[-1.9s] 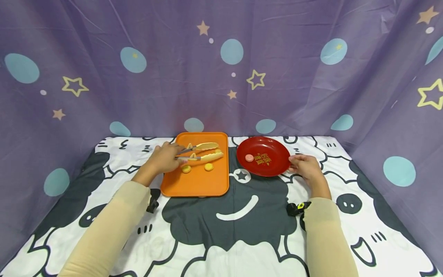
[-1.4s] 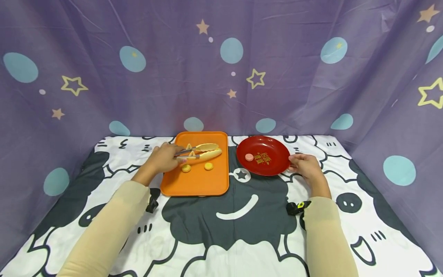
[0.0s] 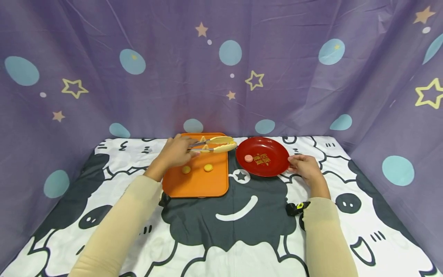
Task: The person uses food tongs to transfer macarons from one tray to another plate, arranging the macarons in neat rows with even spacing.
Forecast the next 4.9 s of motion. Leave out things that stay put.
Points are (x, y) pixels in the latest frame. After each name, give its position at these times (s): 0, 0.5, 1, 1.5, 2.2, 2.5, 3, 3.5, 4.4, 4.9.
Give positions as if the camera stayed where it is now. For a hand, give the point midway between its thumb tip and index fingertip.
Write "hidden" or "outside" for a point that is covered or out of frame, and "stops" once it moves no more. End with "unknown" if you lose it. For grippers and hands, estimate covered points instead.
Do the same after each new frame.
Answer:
yellow-tipped metal tongs: (204, 145) (218, 143) (230, 146) (234, 149) (236, 151) (235, 149) (219, 149) (200, 154) (177, 170) (177, 174)
yellow macaron: (233, 142) (246, 141) (257, 144) (260, 150) (260, 154) stops
left hand: (195, 147) (208, 144) (221, 146) (225, 149) (227, 152) (225, 149) (210, 150) (189, 155) (166, 173) (165, 177)

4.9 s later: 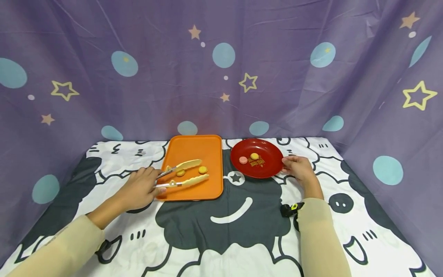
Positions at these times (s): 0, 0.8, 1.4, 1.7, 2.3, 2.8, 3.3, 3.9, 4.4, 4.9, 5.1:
yellow-tipped metal tongs: (171, 176) (173, 177) (174, 177) (173, 176) (177, 171) (189, 168) (200, 166) (213, 164) (218, 163) stops
yellow macaron: (203, 169) (203, 169) (205, 171) (204, 169) (209, 164) (221, 162) (232, 161) (244, 161) stops
left hand: (159, 180) (161, 181) (161, 182) (161, 180) (165, 174) (177, 172) (189, 169) (202, 168) (207, 166) stops

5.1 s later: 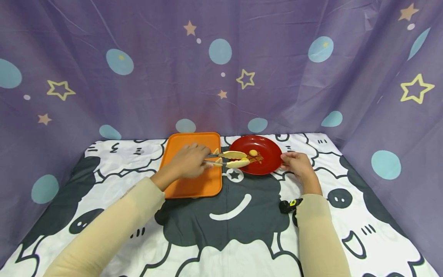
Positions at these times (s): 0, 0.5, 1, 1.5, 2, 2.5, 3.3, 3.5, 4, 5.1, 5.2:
yellow-tipped metal tongs: (218, 159) (219, 156) (216, 154) (187, 159) (159, 167) (148, 174) (144, 178) (143, 178) (150, 172) (189, 161) (190, 160)
yellow macaron: (178, 171) (178, 171) (178, 171) (178, 171) (178, 171) (178, 171) (179, 169) (179, 169) (185, 164) (223, 155) (225, 154)
left hand: (207, 161) (208, 160) (205, 156) (176, 162) (149, 171) (137, 177) (132, 182) (132, 182) (138, 176) (177, 165) (180, 164)

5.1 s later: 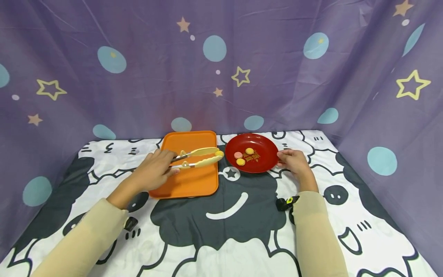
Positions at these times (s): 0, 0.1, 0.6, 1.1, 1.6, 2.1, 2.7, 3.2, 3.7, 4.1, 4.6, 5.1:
yellow-tipped metal tongs: (184, 161) (186, 160) (198, 157) (208, 156) (215, 154) (220, 155) (222, 156) (222, 156) (178, 145) (134, 154) (107, 170) hidden
yellow macaron: (219, 154) (221, 153) (233, 152) (242, 151) (248, 150) (253, 151) (252, 154) (254, 158) stops
left hand: (173, 165) (175, 164) (188, 160) (198, 159) (204, 158) (210, 158) (211, 161) (211, 160) (169, 149) (125, 158) (97, 177) unknown

